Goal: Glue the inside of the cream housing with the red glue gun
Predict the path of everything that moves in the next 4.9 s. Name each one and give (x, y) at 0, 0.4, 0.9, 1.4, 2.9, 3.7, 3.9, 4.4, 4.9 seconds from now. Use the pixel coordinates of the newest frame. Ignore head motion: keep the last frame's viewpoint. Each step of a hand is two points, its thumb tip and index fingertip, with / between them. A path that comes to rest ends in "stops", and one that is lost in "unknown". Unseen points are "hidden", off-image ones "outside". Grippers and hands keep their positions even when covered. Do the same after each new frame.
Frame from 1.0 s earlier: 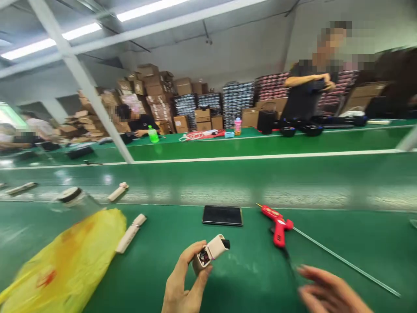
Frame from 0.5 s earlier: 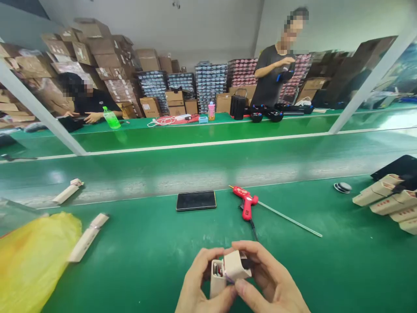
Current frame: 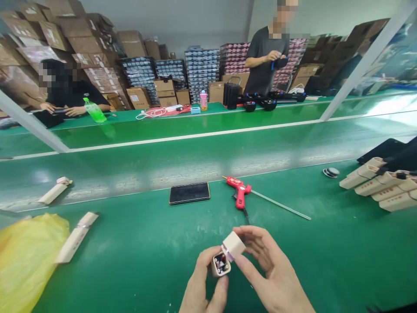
cream housing with pink buttons: (223, 259) (225, 263) (226, 264) (223, 268) (218, 263) (225, 270) (228, 272) (225, 269) (224, 269)
right hand: (238, 258)/(238, 238) (237, 279)/(226, 268) (232, 283)/(225, 267) (233, 287)/(223, 272) (242, 282)/(230, 273) (242, 293)/(231, 271) (242, 294)/(227, 271) (244, 289)/(222, 265) (248, 290)/(219, 264)

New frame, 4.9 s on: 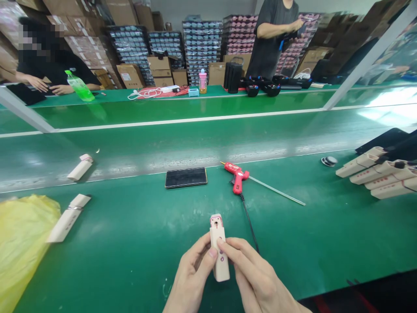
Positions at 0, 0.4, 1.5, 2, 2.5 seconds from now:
cream housing with pink buttons: (219, 249) (220, 246) (214, 240) (221, 244) (218, 244)
red glue gun: (237, 175) (237, 175) (285, 196) (251, 235) (248, 244)
left hand: (219, 247)/(221, 232) (215, 245)/(220, 229) (212, 256)/(213, 236) (219, 258)/(220, 245) (210, 264)/(221, 248)
right hand: (241, 267)/(215, 245) (248, 233)/(238, 224) (278, 215)/(266, 208) (226, 250)/(232, 249) (224, 255)/(228, 252)

